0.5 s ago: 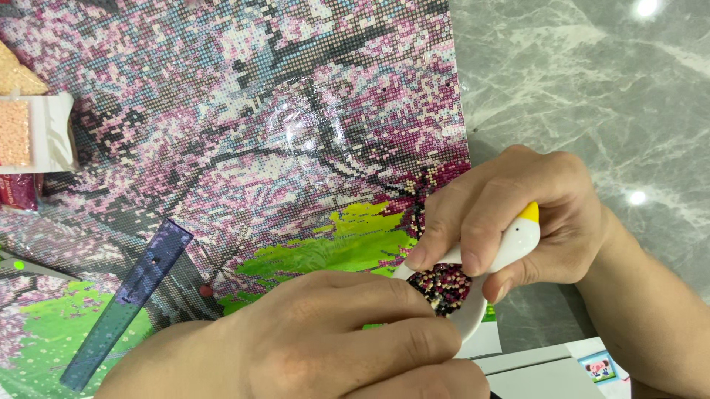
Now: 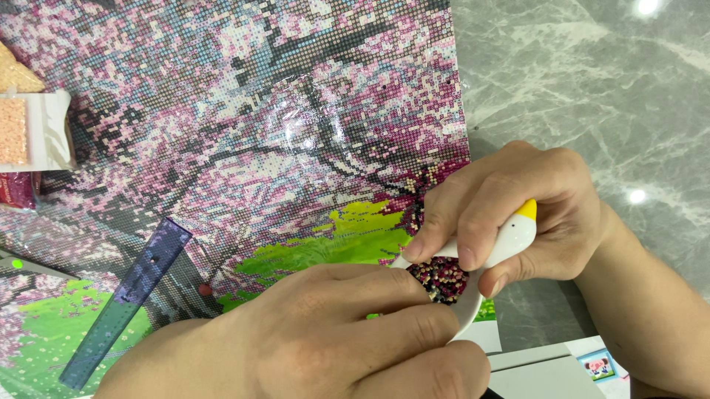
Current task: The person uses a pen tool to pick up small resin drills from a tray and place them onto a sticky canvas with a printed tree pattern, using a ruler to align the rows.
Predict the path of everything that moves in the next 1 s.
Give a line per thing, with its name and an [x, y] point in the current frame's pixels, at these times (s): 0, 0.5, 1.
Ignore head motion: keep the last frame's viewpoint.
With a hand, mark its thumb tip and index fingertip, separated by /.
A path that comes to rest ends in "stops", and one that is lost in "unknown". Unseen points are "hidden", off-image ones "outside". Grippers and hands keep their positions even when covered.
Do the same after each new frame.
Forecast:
white duck-shaped spoon with beads: [468, 268] [465, 262] [490, 170]
left hand: [470, 372]/[468, 368] [470, 367]/[466, 356] outside/[341, 397]
right hand: [488, 288]/[465, 261] [484, 285]/[462, 256] [529, 185]/[537, 145]

